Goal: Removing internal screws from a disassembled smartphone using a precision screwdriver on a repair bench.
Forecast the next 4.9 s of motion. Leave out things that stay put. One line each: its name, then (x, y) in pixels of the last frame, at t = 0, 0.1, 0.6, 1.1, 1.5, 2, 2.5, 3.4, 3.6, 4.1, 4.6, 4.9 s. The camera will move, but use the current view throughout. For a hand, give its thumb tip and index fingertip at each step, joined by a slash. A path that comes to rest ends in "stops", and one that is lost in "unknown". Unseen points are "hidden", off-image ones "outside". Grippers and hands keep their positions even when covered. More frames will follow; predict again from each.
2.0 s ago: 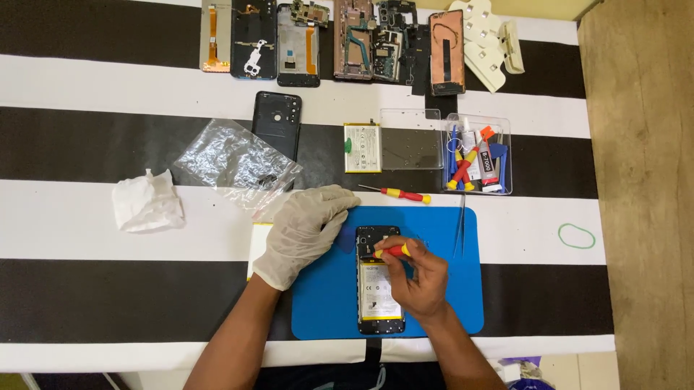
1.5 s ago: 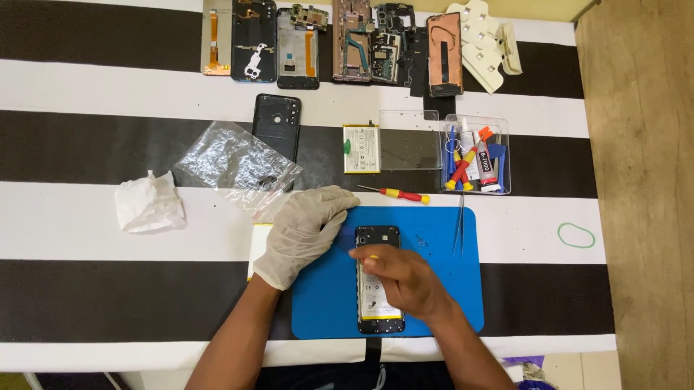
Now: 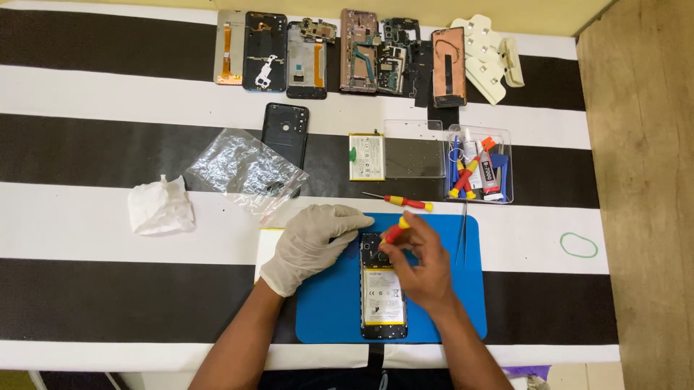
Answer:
red and yellow precision screwdriver: (391, 234) (387, 238) (386, 241) (382, 245) (371, 257) (373, 252) (376, 261) (370, 249) (364, 260) (376, 258) (376, 258) (374, 265)
right hand: (388, 247)/(410, 209) (383, 251)/(402, 218) (383, 253)/(401, 221) (378, 255)/(392, 227) (367, 266)/(374, 246) (368, 258)/(373, 242) (371, 268)/(379, 259) (366, 257)/(368, 241) (361, 267)/(355, 258) (372, 263)/(374, 259) (377, 262)/(376, 263) (376, 275)/(379, 264)

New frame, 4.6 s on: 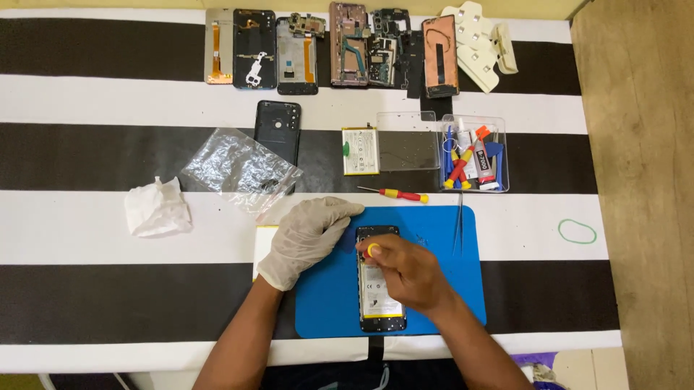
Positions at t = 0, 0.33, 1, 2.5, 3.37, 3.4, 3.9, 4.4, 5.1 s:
red and yellow precision screwdriver: (370, 251) (369, 259) (407, 245) (465, 231) (453, 232) (454, 232) (459, 232) (442, 228) (443, 217)
right hand: (371, 255)/(370, 256) (372, 269)/(373, 257) (412, 252)/(402, 245) (458, 238)/(496, 219) (449, 238)/(482, 219) (449, 238)/(482, 219) (453, 238)/(491, 218) (435, 235)/(472, 205) (435, 224)/(472, 194)

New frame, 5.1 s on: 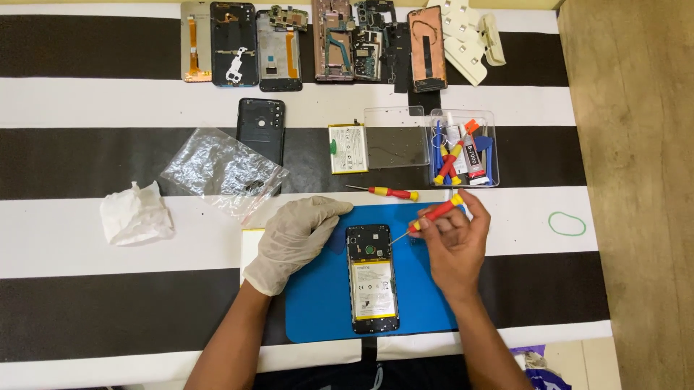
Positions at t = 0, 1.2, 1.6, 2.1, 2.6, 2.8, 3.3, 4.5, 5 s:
red and yellow precision screwdriver: (433, 214) (419, 195) (421, 196) (420, 197) (421, 197) (421, 197) (406, 212) (422, 209) (419, 209)
right hand: (424, 222)/(461, 190) (412, 200)/(442, 173) (411, 201)/(442, 174) (410, 201)/(440, 175) (410, 202)/(442, 175) (410, 203)/(443, 176) (399, 220)/(422, 194) (415, 217)/(443, 191) (413, 217)/(440, 191)

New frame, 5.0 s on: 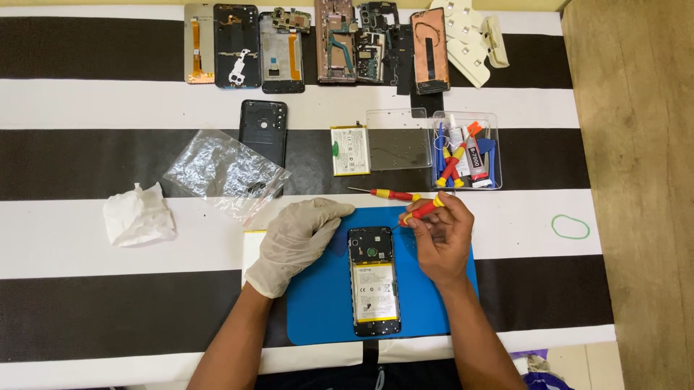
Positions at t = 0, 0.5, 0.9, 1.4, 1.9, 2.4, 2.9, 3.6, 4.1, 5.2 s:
red and yellow precision screwdriver: (421, 211) (420, 207) (423, 199) stops
left hand: (336, 216)/(349, 204) (338, 216)/(349, 204) (338, 217)/(349, 205) (337, 215)/(350, 205) (336, 217)/(349, 205) (333, 220)/(353, 210) (352, 240)/(380, 232) (342, 239)/(374, 233) (339, 236)/(374, 226) (343, 239)/(376, 227)
right hand: (415, 219)/(442, 194) (414, 214)/(444, 187) (412, 205)/(446, 177) (409, 203)/(442, 176) (410, 202)/(444, 175) (408, 205)/(441, 178) (407, 207)/(441, 179) (414, 204)/(450, 178) (409, 205)/(441, 177) (409, 205)/(443, 177)

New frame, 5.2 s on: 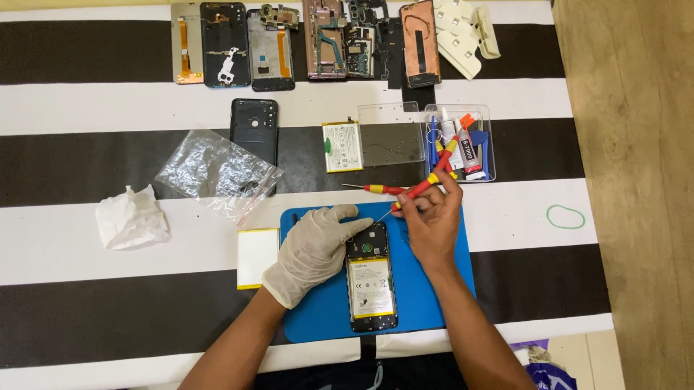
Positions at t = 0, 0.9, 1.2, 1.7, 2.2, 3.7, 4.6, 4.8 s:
red and yellow precision screwdriver: (413, 193) (414, 195) (415, 195) (414, 194) (419, 196) (427, 204) (417, 235) (419, 237)
left hand: (338, 236)/(370, 223) (341, 235)/(374, 225) (336, 234)/(371, 219) (345, 233)/(376, 226) (334, 234)/(367, 223) (369, 224)/(370, 225) (358, 234)/(362, 235) (360, 235)/(365, 230)
right hand: (403, 199)/(437, 171) (407, 200)/(436, 172) (406, 200)/(437, 173) (405, 200)/(435, 173) (412, 201)/(445, 176) (420, 208)/(465, 181) (408, 237)/(471, 228) (407, 239)/(472, 232)

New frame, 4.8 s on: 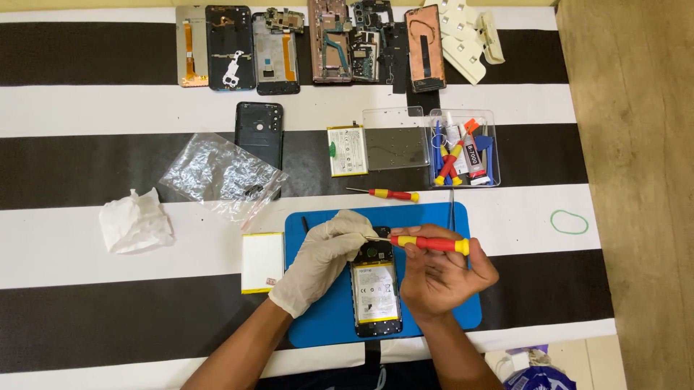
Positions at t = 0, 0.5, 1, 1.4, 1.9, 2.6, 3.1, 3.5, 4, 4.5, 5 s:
red and yellow precision screwdriver: (424, 243) (427, 240) (432, 235) (429, 234) (429, 240) (425, 257) (424, 258) (420, 260) (428, 252) (443, 213) (388, 172)
left hand: (365, 240)/(370, 235) (367, 235)/(375, 225) (373, 238)/(385, 226) (369, 235)/(376, 229) (369, 237)/(374, 233) (366, 247)/(372, 241) (367, 249)/(372, 241) (367, 248)/(371, 241) (369, 250)/(372, 230) (339, 218)/(342, 211) (316, 200)/(329, 200)
right hand: (412, 244)/(478, 238) (419, 242)/(482, 235) (424, 236)/(484, 225) (419, 237)/(481, 224) (417, 242)/(482, 232) (412, 258)/(470, 263) (408, 260)/(465, 265) (404, 261)/(463, 267) (415, 252)/(472, 257) (432, 216)/(487, 200) (379, 180)/(410, 155)

